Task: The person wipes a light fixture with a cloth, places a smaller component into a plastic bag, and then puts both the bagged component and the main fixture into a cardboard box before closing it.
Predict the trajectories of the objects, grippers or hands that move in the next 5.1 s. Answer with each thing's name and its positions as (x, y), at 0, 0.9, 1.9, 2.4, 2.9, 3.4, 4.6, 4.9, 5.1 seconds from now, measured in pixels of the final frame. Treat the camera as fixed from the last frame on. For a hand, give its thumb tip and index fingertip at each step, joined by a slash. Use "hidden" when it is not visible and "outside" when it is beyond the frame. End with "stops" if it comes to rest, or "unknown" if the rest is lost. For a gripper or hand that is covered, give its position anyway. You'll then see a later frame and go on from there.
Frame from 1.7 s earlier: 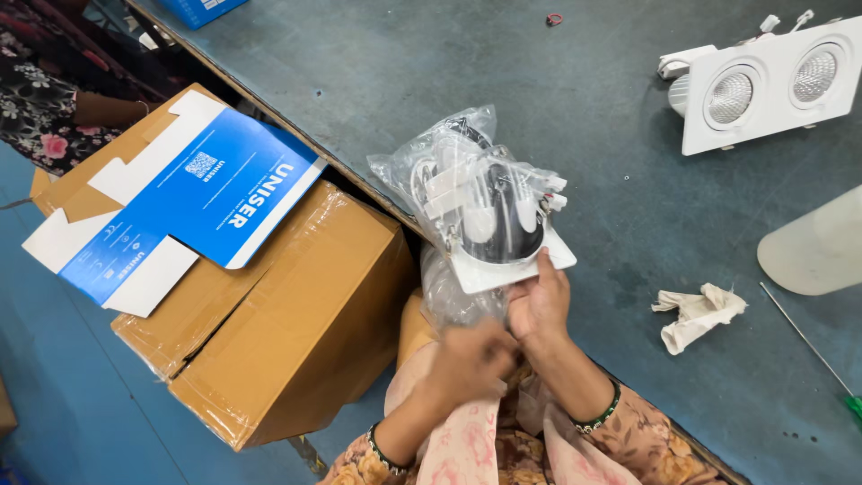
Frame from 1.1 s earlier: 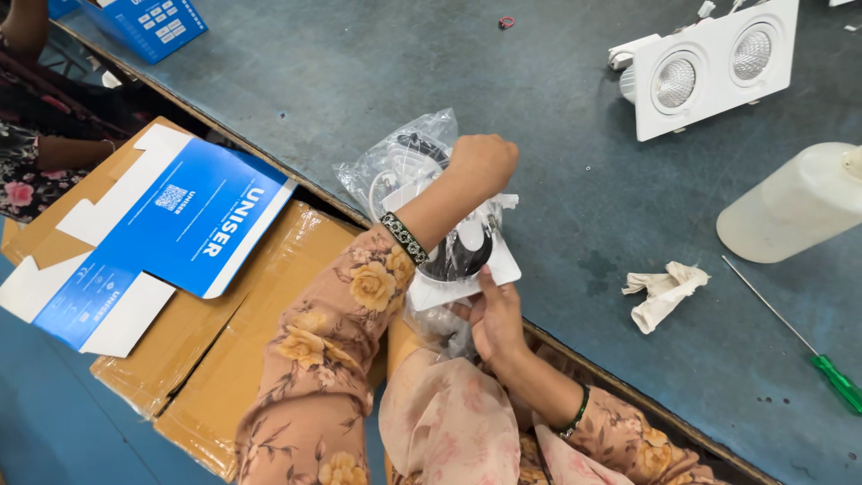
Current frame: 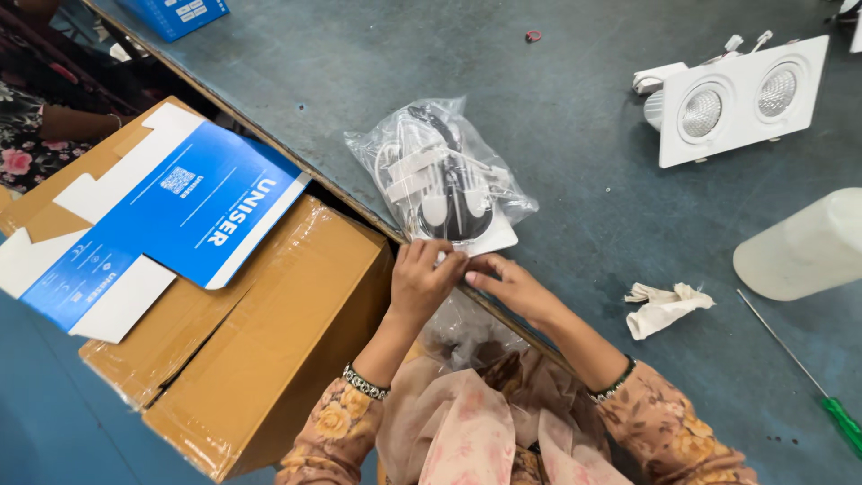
light fixture in clear plastic bag: (439, 178) (338, 75) (343, 11) (343, 11) (343, 11) (343, 11) hidden hidden hidden
white twin-lamp light fixture: (738, 101) (738, 101) (720, 92) (612, 157) (613, 177) (599, 191) stops
off-white wiping cloth: (665, 309) (665, 309) (665, 309) (665, 309) (661, 283) (600, 183) (548, 204) (630, 163) (621, 171)
left hand: (458, 264)/(458, 256) (387, 98)/(375, 71) (494, 221)/(494, 212) (496, 223)/(483, 202) (557, 229)/(531, 195) (530, 244)/(510, 212) (523, 229)/(512, 214) (519, 231)/(512, 218) (521, 235)/(513, 222)
right hand: (468, 276)/(460, 265) (510, 309)/(507, 299) (645, 149)/(670, 121) (625, 236)/(639, 214) (664, 298)/(678, 281) (606, 204)/(616, 185) (552, 227)/(545, 212) (627, 179)/(622, 172) (627, 187)/(626, 173)

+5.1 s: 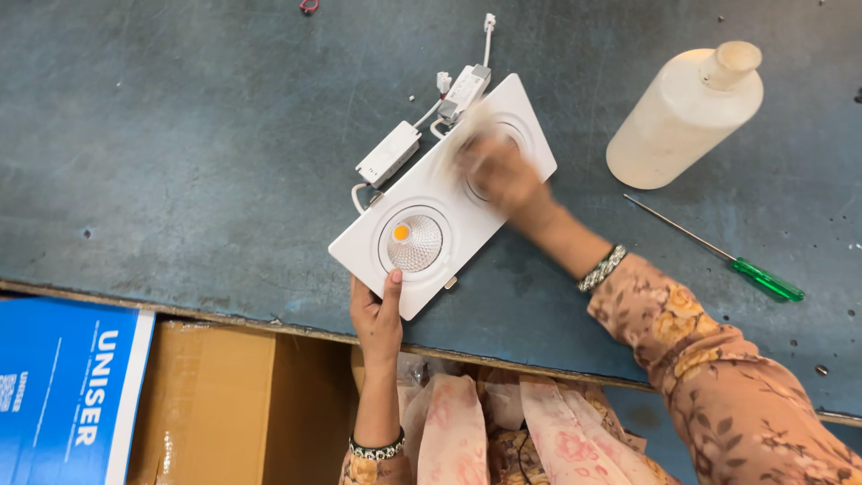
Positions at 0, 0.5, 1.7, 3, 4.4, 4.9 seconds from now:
off-white wiping cloth: (469, 137) (482, 137) (492, 147) (474, 165) (452, 9) (402, 180)
left hand: (397, 270)/(384, 254) (393, 267)/(378, 250) (405, 269)/(392, 252) (404, 275)/(394, 259) (385, 253)/(365, 227) (393, 254)/(385, 233)
right hand: (480, 161)/(470, 150) (485, 170)/(465, 162) (506, 162)/(493, 161) (488, 165)/(472, 155) outside (417, 194)/(412, 187)

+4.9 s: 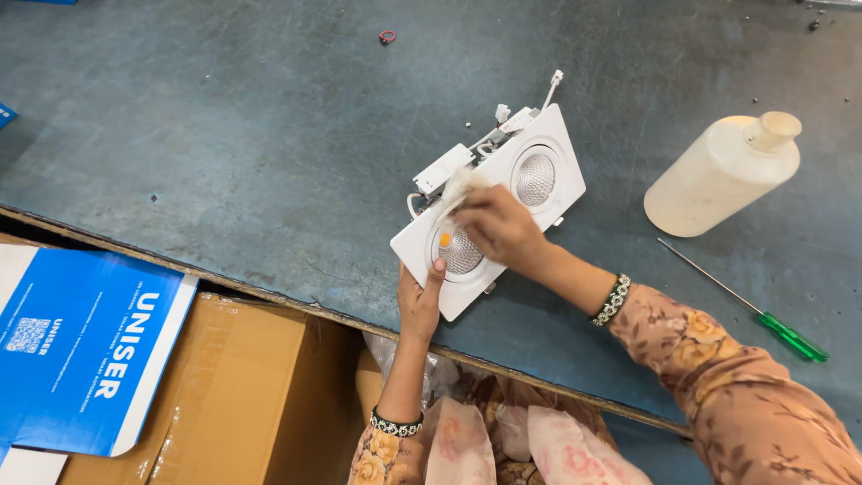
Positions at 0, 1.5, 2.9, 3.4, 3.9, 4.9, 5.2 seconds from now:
off-white wiping cloth: (459, 194) (461, 291) (490, 286) (527, 264) (445, 298) (445, 300) (494, 288)
left hand: (440, 259)/(430, 242) (437, 269)/(429, 238) (444, 268)/(433, 242) (436, 261)/(432, 243) (420, 256)/(421, 239) stops
right hand: (470, 209)/(469, 201) (488, 299)/(473, 298) (516, 297)/(494, 285) (553, 269)/(536, 262) (468, 313)/(450, 297) (468, 308)/(448, 299) (528, 286)/(506, 280)

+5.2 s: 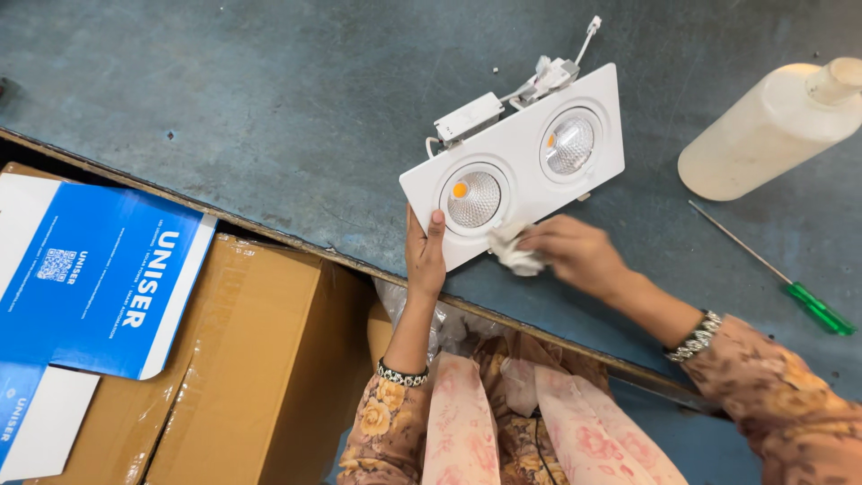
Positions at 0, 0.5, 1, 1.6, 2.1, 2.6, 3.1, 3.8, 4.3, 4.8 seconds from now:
off-white wiping cloth: (513, 248) (485, 204) (501, 177) (495, 211) (487, 213) (571, 152) (497, 238) (460, 245) (566, 206) (547, 206)
right hand: (548, 247)/(527, 240) (507, 218)/(499, 211) (526, 187)/(514, 182) (519, 213)/(510, 207) (507, 224)/(500, 219) (608, 157)/(607, 143) (514, 256)/(501, 248) (477, 262)/(465, 258) (584, 222)/(576, 215) (551, 222)/(538, 216)

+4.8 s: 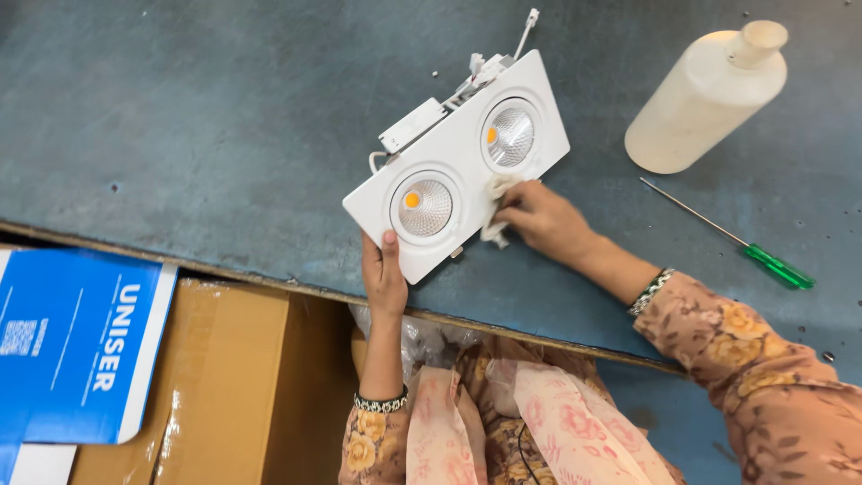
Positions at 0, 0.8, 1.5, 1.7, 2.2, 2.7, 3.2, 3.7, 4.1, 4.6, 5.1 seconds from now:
white twin-lamp light fixture: (462, 168) (465, 169) (466, 168) (466, 171) (452, 167) (453, 169) (432, 192) (517, 282) (532, 268) (536, 273) (529, 263)
off-white wiping cloth: (498, 209) (454, 138) (557, 127) (553, 144) (490, 173) (564, 238) (705, 220) stops
left hand: (387, 233)/(386, 208) (419, 240)/(396, 212) (416, 238)/(397, 212) (416, 238)/(397, 213) (417, 241)/(386, 211) (417, 240)/(379, 211) (397, 242)/(361, 211) (533, 369)/(545, 357) (594, 371)/(610, 339) (464, 305)/(445, 255) (494, 234)/(479, 223)
right hand: (511, 221)/(497, 217) (458, 220)/(450, 176) (533, 207)/(544, 154) (530, 211)/(549, 158) (494, 197)/(520, 166) (591, 257)/(589, 227) (675, 273)/(683, 251) (603, 307)/(562, 246) (627, 280)/(578, 264) (602, 267)/(590, 259) (567, 252)/(559, 233)

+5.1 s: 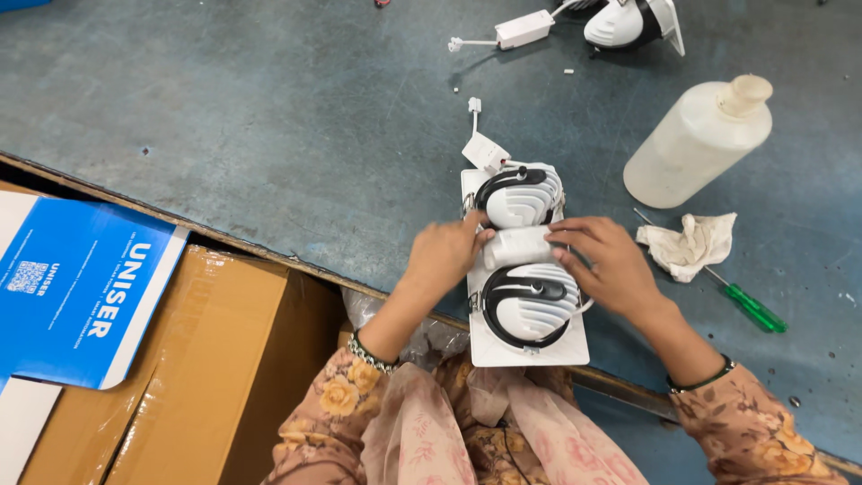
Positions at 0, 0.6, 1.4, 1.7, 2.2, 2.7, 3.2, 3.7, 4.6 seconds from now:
empty clear plastic bag: hidden hidden hidden hidden hidden (387, 331) (377, 355) (464, 388) (435, 339)
left hand: (494, 232)/(481, 221) (481, 153)/(484, 145) (521, 261)/(538, 230) (458, 290)/(466, 257) (393, 359)/(377, 320) (450, 363)/(436, 338) (351, 376)/(349, 353) (412, 368)/(411, 364) (272, 302)/(302, 293)
right hand: (558, 252)/(553, 234) (560, 265)/(559, 243) (581, 241)/(575, 227) (661, 225)/(652, 208) (616, 290)/(605, 276) (448, 443)/(430, 424) (445, 400)/(437, 368) (518, 399)/(500, 358) (637, 229)/(624, 239)

